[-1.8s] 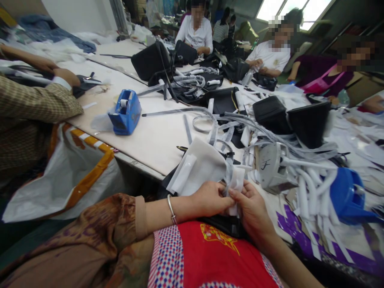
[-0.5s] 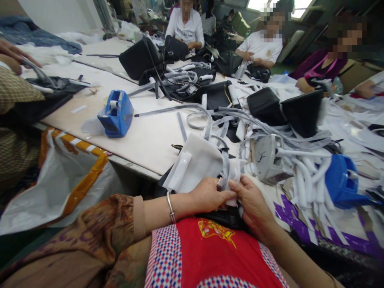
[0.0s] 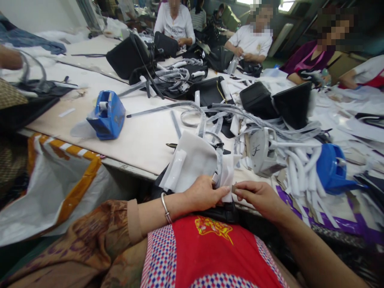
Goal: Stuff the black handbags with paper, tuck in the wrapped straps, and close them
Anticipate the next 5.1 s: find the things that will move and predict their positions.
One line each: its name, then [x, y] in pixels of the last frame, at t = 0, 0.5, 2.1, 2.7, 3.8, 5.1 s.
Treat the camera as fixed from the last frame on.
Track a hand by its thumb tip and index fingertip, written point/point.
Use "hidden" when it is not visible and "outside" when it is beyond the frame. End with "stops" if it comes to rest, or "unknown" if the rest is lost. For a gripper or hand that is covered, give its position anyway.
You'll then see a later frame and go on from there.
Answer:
left hand: [230, 189]/[223, 201] [229, 190]/[224, 198] [224, 186]/[220, 191] [222, 186]/[217, 194] [224, 182]/[222, 197] [226, 181]/[219, 199]
right hand: [235, 192]/[232, 194] [235, 188]/[227, 186] [215, 181]/[217, 184] [221, 185]/[219, 190] [232, 188]/[226, 180] [220, 182]/[220, 188]

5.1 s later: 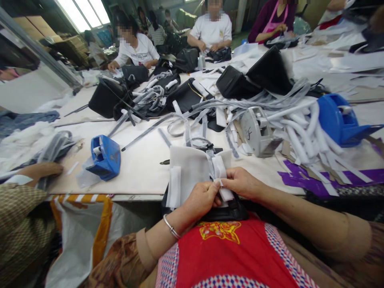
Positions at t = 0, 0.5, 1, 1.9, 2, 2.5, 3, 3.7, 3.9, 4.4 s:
left hand: [220, 181]/[221, 199] [223, 181]/[223, 196] [223, 182]/[224, 195] [224, 183]/[227, 193] [225, 184]/[227, 193] [224, 183]/[224, 193] stops
right hand: [215, 184]/[219, 188] [219, 181]/[229, 189] [219, 181]/[227, 188] [220, 185]/[223, 190] [222, 186]/[224, 190] [252, 156]/[246, 153] [275, 132]/[276, 135] unknown

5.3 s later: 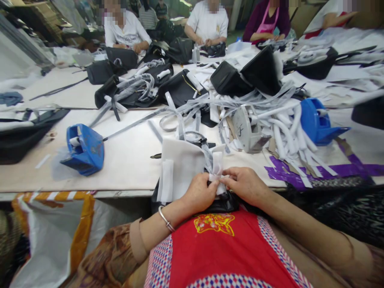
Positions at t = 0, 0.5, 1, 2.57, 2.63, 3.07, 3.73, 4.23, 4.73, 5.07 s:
black handbag with white foam cover: [189, 172] [196, 170] [196, 170] [179, 179] [180, 186] [173, 183] [175, 206] stops
wrapped black strap: [147, 118] [147, 118] [147, 118] [147, 118] [147, 118] [147, 118] [172, 112] [185, 85] [192, 117] [172, 134]
left hand: [218, 181]/[218, 188] [220, 182]/[219, 188] [220, 181]/[219, 187] [205, 174]/[203, 171] [199, 167]/[197, 159] [183, 156]/[184, 144] [179, 119]/[176, 122] [171, 126]/[171, 126] [163, 122]/[163, 122] [171, 189]/[187, 193]
right hand: [221, 180]/[220, 184] [224, 180]/[220, 184] [221, 174]/[215, 173] [213, 167]/[212, 165] [215, 162]/[214, 155] [213, 153]/[207, 147] [192, 119]/[192, 123] [185, 21]/[190, 13] [199, 135]/[187, 125] [181, 161]/[154, 153]

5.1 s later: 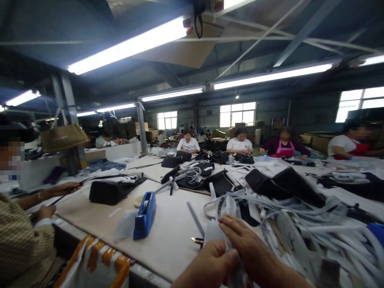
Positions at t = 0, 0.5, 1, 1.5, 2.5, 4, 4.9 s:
wrapped black strap: [227, 216] [227, 235] [212, 230] [211, 210] [226, 218] [232, 225] [229, 220]
left hand: [237, 251]/[244, 276] [216, 226]/[223, 234] [195, 202]/[202, 201] [222, 231]/[224, 231] [237, 259]/[235, 264] [238, 262]/[235, 265] [236, 264]/[237, 271]
right hand: [235, 241]/[218, 225] outside outside [248, 250]/[241, 266] [240, 263]/[234, 268] [242, 270]/[239, 273] [232, 257]/[234, 269]

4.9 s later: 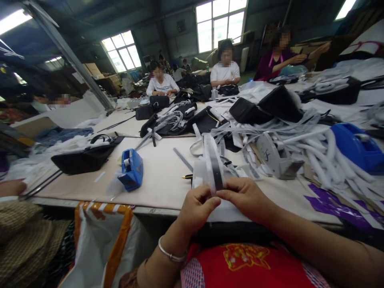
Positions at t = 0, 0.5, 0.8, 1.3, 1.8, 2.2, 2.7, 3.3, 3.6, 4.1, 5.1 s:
wrapped black strap: [213, 166] [213, 164] [216, 167] [217, 165] [210, 167] [215, 169] [208, 173] stops
left hand: [221, 197]/[222, 199] [221, 194]/[223, 197] [223, 201]/[224, 202] [220, 194]/[222, 197] [222, 199]/[217, 201] [222, 195]/[222, 197] [211, 186]/[210, 195] [216, 193]/[213, 199] [210, 182]/[205, 188] unknown
right hand: [217, 192]/[219, 199] [218, 196]/[224, 200] [216, 192]/[222, 200] [221, 202]/[223, 205] [216, 197]/[218, 202] [221, 194]/[224, 200] [219, 197]/[226, 205] [212, 189]/[219, 193] [217, 195]/[218, 197] [209, 179]/[216, 182] [207, 172]/[215, 172]

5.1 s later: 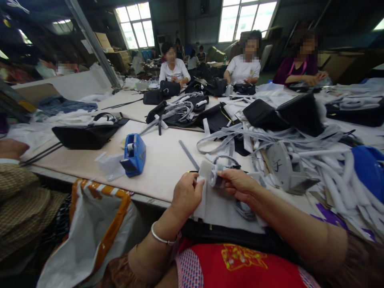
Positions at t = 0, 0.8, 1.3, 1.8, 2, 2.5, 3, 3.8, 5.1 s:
black handbag with white foam cover: [221, 208] [221, 208] [221, 208] [225, 209] [228, 216] [229, 198] [229, 196] [228, 208] [236, 208]
wrapped black strap: [217, 178] [217, 171] [218, 172] [220, 172] [219, 181] [215, 189] [215, 191] [218, 187] [221, 189]
left hand: [204, 184]/[203, 181] [211, 167]/[213, 169] [201, 169]/[198, 168] [209, 205]/[206, 207] [216, 212]/[216, 213] [215, 204]/[212, 198] [217, 205]/[215, 211] [217, 208]/[215, 215] [222, 203]/[219, 207]
right hand: [217, 173]/[225, 176] [222, 166]/[227, 168] [219, 166]/[223, 168] [220, 168]/[227, 171] [219, 179]/[224, 181] [219, 198]/[221, 197] [221, 200]/[223, 201] [217, 190]/[223, 193] unknown

